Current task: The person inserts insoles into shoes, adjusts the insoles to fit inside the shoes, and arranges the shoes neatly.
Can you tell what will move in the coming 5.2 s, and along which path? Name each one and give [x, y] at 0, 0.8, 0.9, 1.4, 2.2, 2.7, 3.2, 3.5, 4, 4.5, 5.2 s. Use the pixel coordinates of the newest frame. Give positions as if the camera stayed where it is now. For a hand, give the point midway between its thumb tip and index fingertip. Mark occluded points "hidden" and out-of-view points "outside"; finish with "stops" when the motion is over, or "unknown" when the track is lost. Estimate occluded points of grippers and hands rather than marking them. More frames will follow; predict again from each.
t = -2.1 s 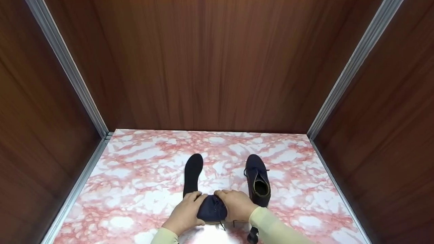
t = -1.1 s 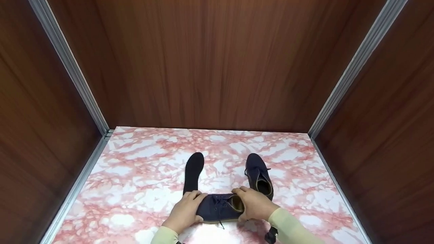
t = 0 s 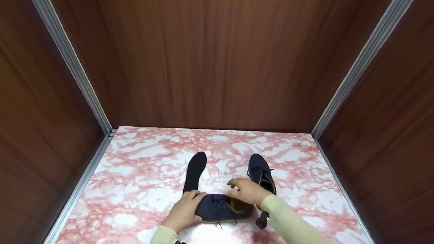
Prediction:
black insole with green edge: [194, 173] [194, 173] [194, 173] [196, 172] [189, 172] [186, 172] [185, 173] [185, 173] [184, 174] [184, 173] [191, 171]
left hand: [208, 204] [209, 204] [210, 202] [205, 185] [190, 188] [183, 185] [179, 185] [178, 186] [177, 189] [177, 186] [183, 183]
right hand: [229, 186] [228, 196] [229, 197] [230, 198] [235, 199] [240, 204] stops

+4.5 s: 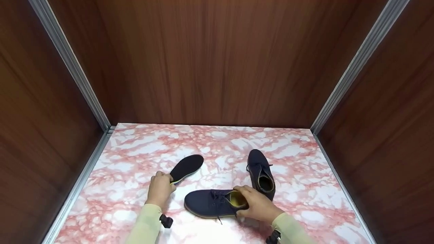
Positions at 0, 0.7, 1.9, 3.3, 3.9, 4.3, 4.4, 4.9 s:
black insole with green edge: [183, 169] [190, 167] [205, 165] [230, 169] [236, 171] [233, 177] [232, 177] [237, 171]
left hand: [177, 182] [182, 179] [195, 178] [221, 183] [229, 182] [228, 180] [229, 181] [235, 190]
right hand: [238, 198] [238, 198] [237, 195] [242, 173] [242, 170] [241, 171] [241, 170] [233, 170]

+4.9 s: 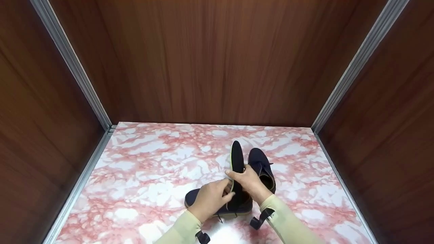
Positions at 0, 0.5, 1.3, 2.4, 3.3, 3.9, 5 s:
navy lace-up shoe: [222, 209] [222, 203] [219, 202] [217, 204] [218, 204] [218, 201] [213, 202]
black insole with green edge: [237, 169] [244, 172] [248, 190] [246, 190] stops
left hand: [235, 188] [234, 194] [219, 197] [229, 189] [228, 193] [222, 194] [217, 199]
right hand: [234, 169] [241, 167] [250, 187] [244, 187] [245, 187] [249, 189] [241, 189]

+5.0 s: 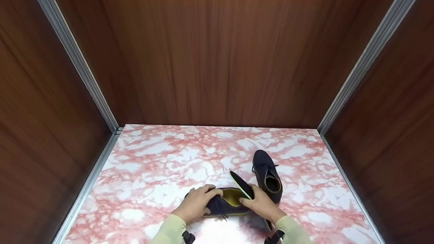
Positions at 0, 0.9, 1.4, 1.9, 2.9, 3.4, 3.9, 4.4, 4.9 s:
black insole with green edge: [250, 194] [259, 194] [264, 192] [262, 191] [255, 196] [253, 197] [253, 196] [249, 195] [245, 196]
right hand: [246, 191] [254, 192] [257, 193] [252, 192] [246, 194] [247, 195] [248, 193] [243, 194] [241, 193]

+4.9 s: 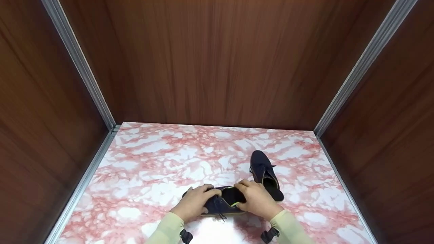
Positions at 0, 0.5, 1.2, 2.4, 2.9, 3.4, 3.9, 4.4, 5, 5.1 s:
right hand: [239, 192] [246, 193] [243, 193] [251, 193] [249, 191] [247, 192] [246, 193] [253, 192] stops

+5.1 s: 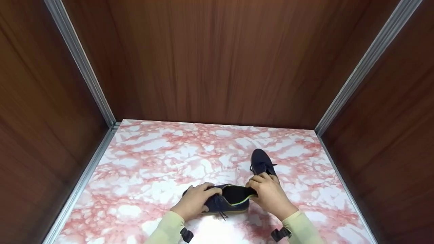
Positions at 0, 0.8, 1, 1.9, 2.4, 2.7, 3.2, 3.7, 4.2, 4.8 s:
right hand: [251, 190] [251, 191] [253, 191] [252, 191] [249, 191] [249, 192] [245, 193] [241, 193] [241, 193] [248, 192]

